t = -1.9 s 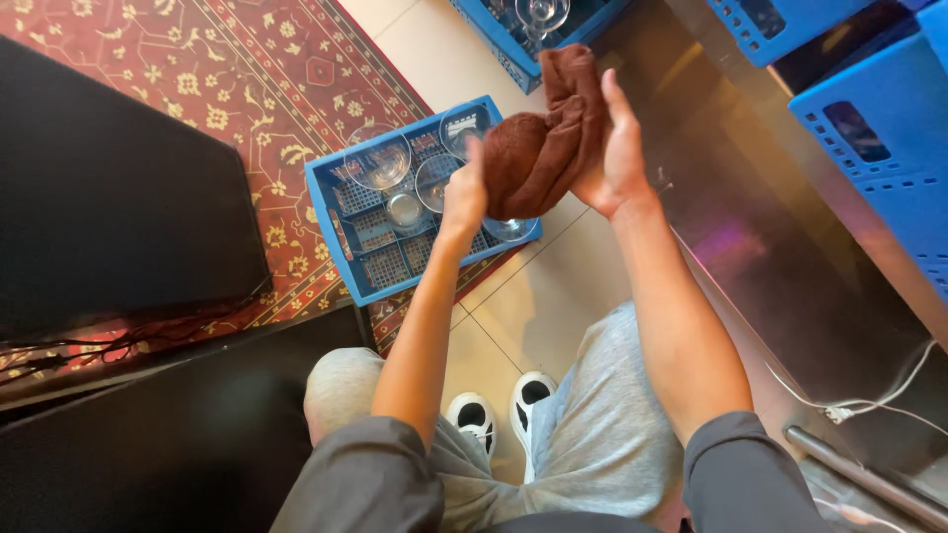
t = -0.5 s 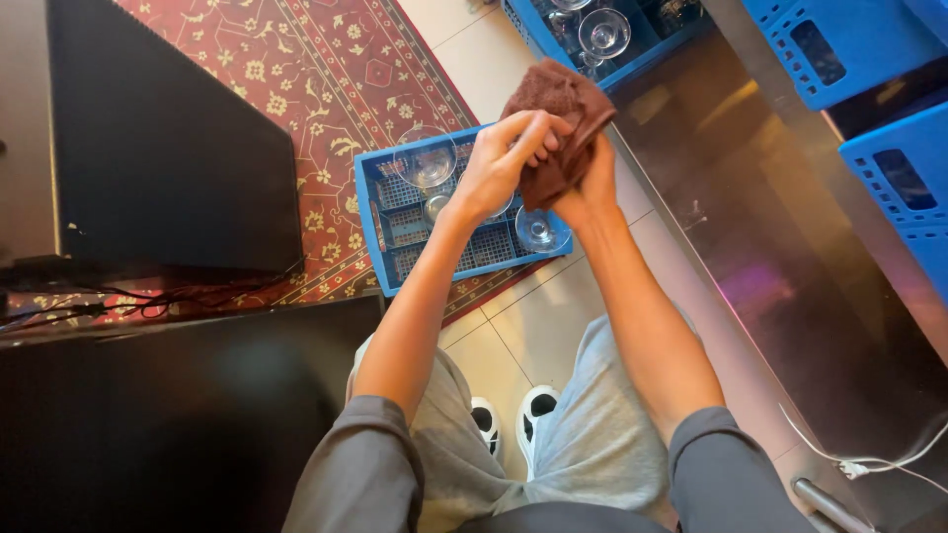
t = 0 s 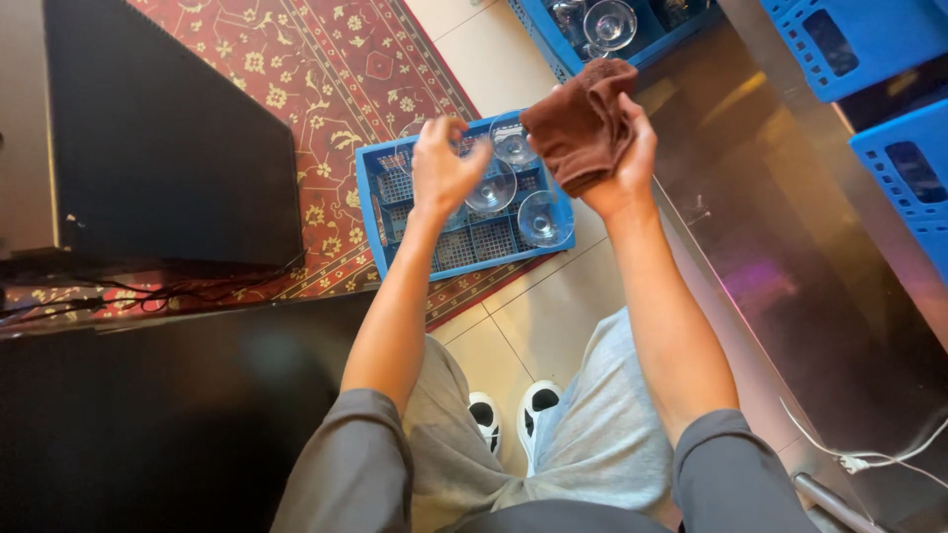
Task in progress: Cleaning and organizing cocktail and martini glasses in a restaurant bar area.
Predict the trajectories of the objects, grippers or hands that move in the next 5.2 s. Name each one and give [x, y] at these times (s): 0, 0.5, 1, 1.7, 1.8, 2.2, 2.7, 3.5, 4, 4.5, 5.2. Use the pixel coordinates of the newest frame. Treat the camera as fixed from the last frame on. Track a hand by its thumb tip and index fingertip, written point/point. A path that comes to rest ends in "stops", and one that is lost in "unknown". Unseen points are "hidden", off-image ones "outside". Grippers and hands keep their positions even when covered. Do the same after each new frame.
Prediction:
brown cloth: [581, 126] [616, 134] [619, 136] [647, 108] [673, 109] [607, 116] [595, 147] [622, 135] [590, 143] [551, 155] [531, 186]
clear stemmed cocktail glass: [490, 187] [490, 187] [507, 180] [513, 147] [499, 145] [559, 199] [604, 261] [603, 210] [582, 223] [583, 262] [528, 281]
left hand: [485, 143]/[462, 128] [494, 217]/[510, 143] [503, 212]/[504, 141] [493, 149]/[446, 73] [467, 150]/[427, 73] [542, 199]/[515, 104] [576, 248]/[596, 200] [587, 214]/[547, 179] [542, 188]/[536, 172] [556, 163]/[557, 138] [495, 128]/[511, 120]
right hand: [621, 92]/[576, 80] [672, 102]/[615, 85] [678, 101]/[616, 84] [689, 90]/[633, 78] [726, 85]/[668, 63] [600, 111]/[609, 99] [625, 109]/[608, 102] [616, 128]/[604, 123] [594, 141]/[584, 120] [544, 169]/[546, 157] [511, 223]/[512, 182]

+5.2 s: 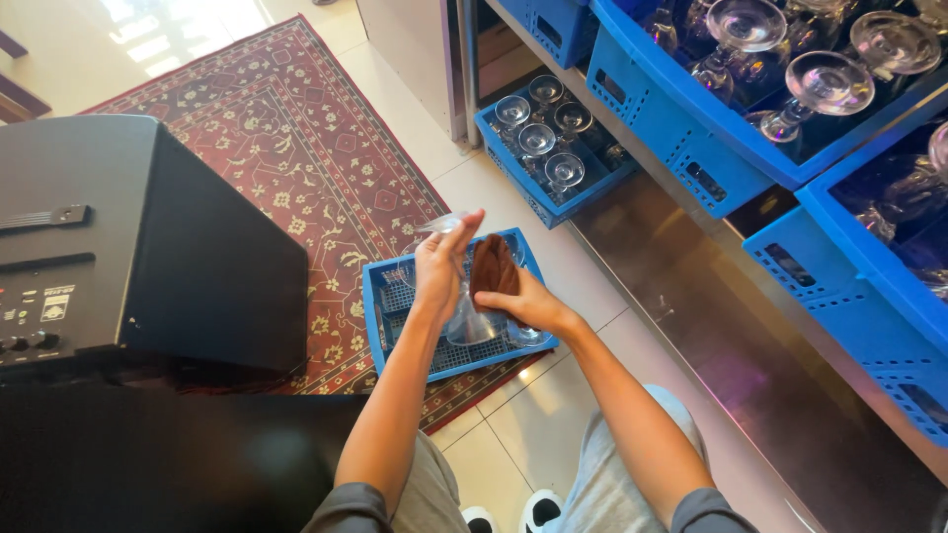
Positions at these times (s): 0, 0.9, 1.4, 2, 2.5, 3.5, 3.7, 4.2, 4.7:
brown cloth: [495, 268] [491, 267] [497, 255] [531, 245] [532, 243] [534, 246] stops
clear stemmed cocktail glass: [471, 303] [428, 258] [413, 251] [438, 320] [443, 290] [429, 340] [428, 338] [449, 323] [466, 318]
left hand: [460, 224]/[471, 217] [386, 225]/[394, 235] [398, 212]/[411, 219] [454, 300]/[468, 313] [445, 260]/[465, 285] [435, 319]/[438, 343] [440, 313]/[437, 337] [463, 301]/[460, 327] [470, 296]/[475, 325]
right hand: [481, 300]/[479, 267] [501, 247]/[476, 252] [484, 264]/[482, 262] [530, 226]/[527, 221] [534, 221]/[519, 224] stops

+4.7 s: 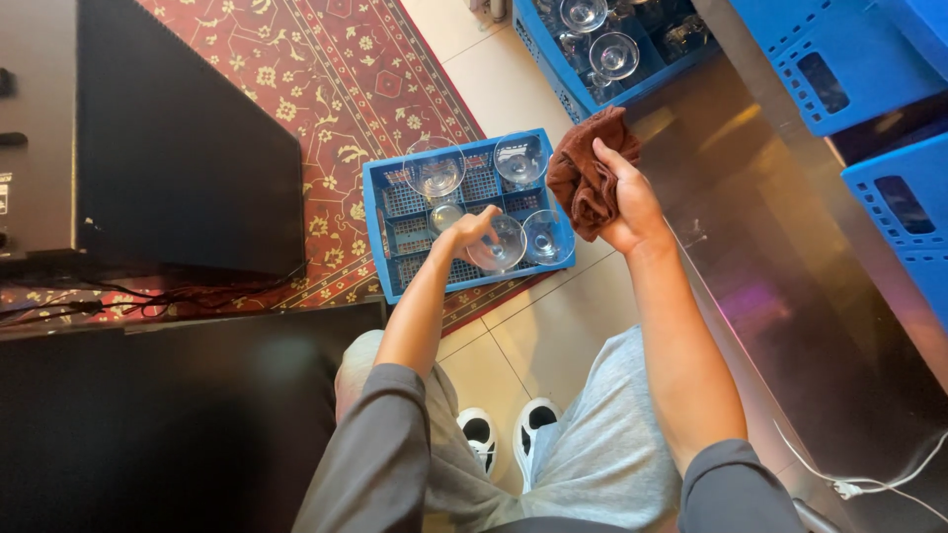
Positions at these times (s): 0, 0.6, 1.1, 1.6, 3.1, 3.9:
clear martini glass: [434, 169] [434, 169] [434, 169] [442, 158] [616, 153] [534, 130]
left hand: [497, 210]/[498, 241] [478, 204]/[476, 225] [439, 210]/[415, 206] [432, 176]/[418, 157] [543, 176]/[561, 125] [550, 158]/[564, 139]
right hand: [600, 140]/[578, 143] [607, 137]/[584, 137] [611, 137]/[588, 138] [619, 139]/[597, 139] [578, 146]/[576, 125] [565, 154]/[564, 163]

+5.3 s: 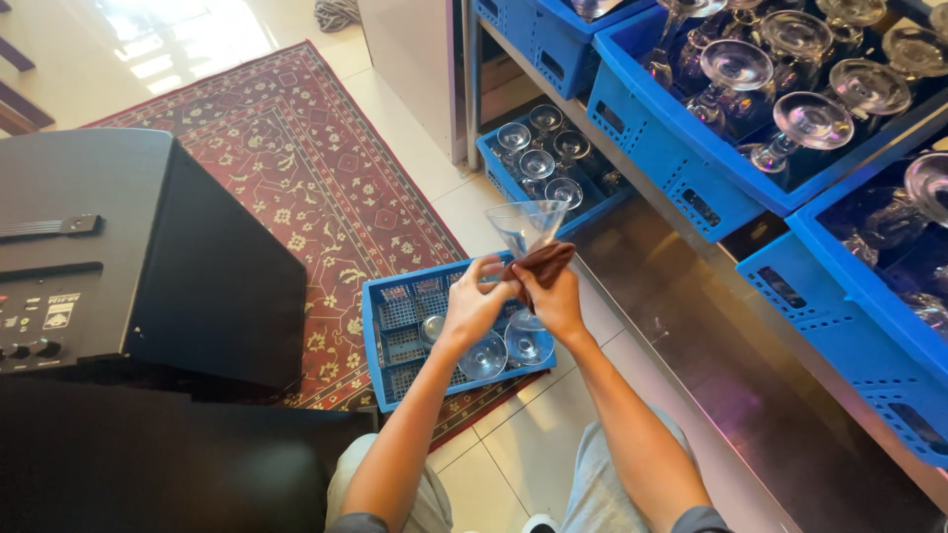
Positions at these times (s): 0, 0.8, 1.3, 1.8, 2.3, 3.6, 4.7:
brown cloth: [544, 266] [537, 270] [539, 262] [515, 253] [520, 253] [519, 257] [516, 278]
clear martini glass: [526, 232] [508, 248] [500, 254] [447, 254] [373, 262] [386, 344] [391, 338]
left hand: [514, 284]/[507, 268] [483, 256]/[495, 251] [476, 255]/[497, 284] [444, 244]/[456, 241] [354, 250]/[368, 253] [382, 342]/[390, 341] [411, 287]/[416, 279]
right hand: [517, 270]/[516, 267] [570, 244]/[521, 233] [543, 240]/[515, 239] [506, 248]/[505, 237] [517, 234]/[512, 226] [523, 231]/[510, 228] [517, 252]/[505, 251]

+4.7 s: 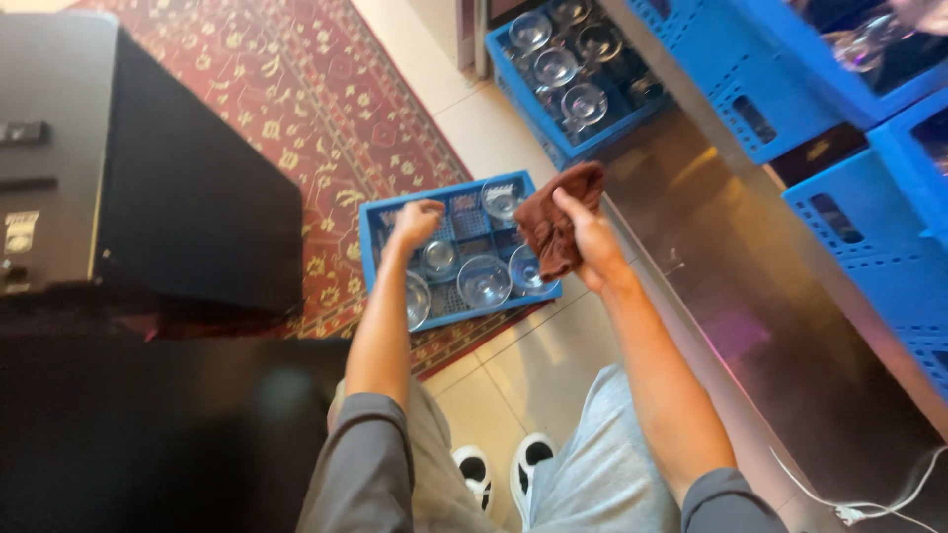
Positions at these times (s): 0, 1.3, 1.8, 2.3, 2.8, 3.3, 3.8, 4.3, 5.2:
brown cloth: [555, 219] [591, 188] [563, 206] [524, 241] [579, 182] [574, 197] [553, 190] [546, 186] [527, 193]
clear martini glass: [502, 200] [518, 158] [563, 147] [555, 190] [521, 153] [568, 192] [563, 157] [501, 153] [489, 197]
left hand: [434, 215]/[440, 207] [484, 164]/[484, 152] [495, 147]/[515, 134] [530, 224]/[538, 202] [476, 197]/[487, 203] [529, 227]/[528, 252] [523, 224]/[520, 217] [497, 204]/[497, 193] [463, 192]/[474, 184]
right hand: [561, 190]/[546, 187] [598, 166]/[589, 163] [578, 158]/[546, 160] [527, 196]/[519, 192] [619, 160]/[575, 155] [608, 175]/[543, 167] [542, 188]/[533, 179] [531, 184]/[530, 180] [515, 191]/[511, 189]

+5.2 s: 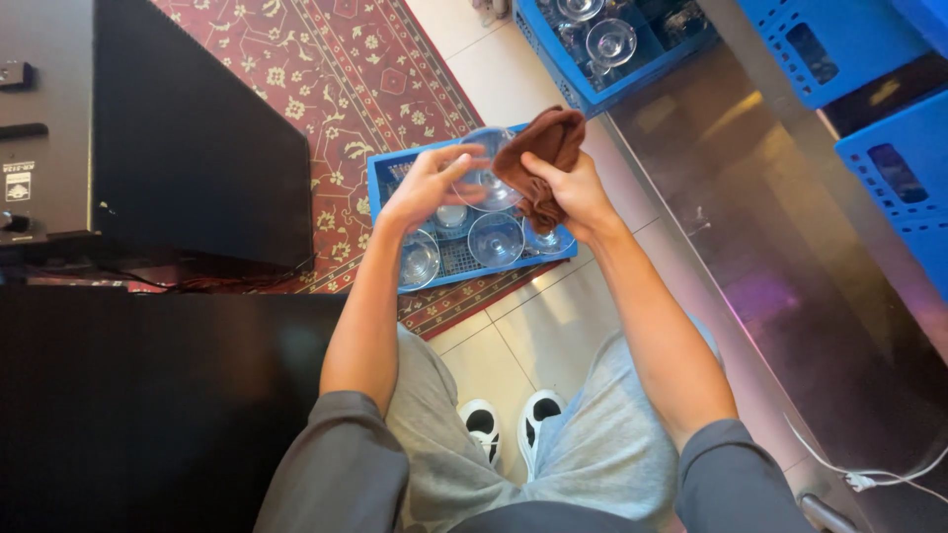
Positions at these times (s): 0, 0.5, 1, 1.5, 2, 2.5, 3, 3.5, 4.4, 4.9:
brown cloth: [539, 160] [607, 145] [595, 157] [586, 159] [583, 174] [563, 183] [653, 188] [823, 274] [797, 269] [736, 196]
clear martini glass: [487, 169] [512, 156] [527, 190] [527, 198] [531, 207] [544, 189] stops
left hand: [470, 159]/[483, 150] [486, 139]/[502, 144] [509, 176]/[520, 181] [509, 188]/[518, 186] [518, 192]/[507, 185] [452, 169]/[450, 163] [469, 180]/[466, 170] [612, 221]/[611, 208] [636, 212]/[638, 203] [635, 204]/[636, 195]
right hand: [526, 158]/[522, 155] [604, 126]/[589, 130] [590, 140]/[575, 144] [581, 144]/[571, 142] [577, 157]/[582, 149] [553, 185]/[562, 165] [641, 198]/[659, 160] [816, 283]/[837, 267] [760, 260]/[803, 239] [701, 201]/[731, 173]

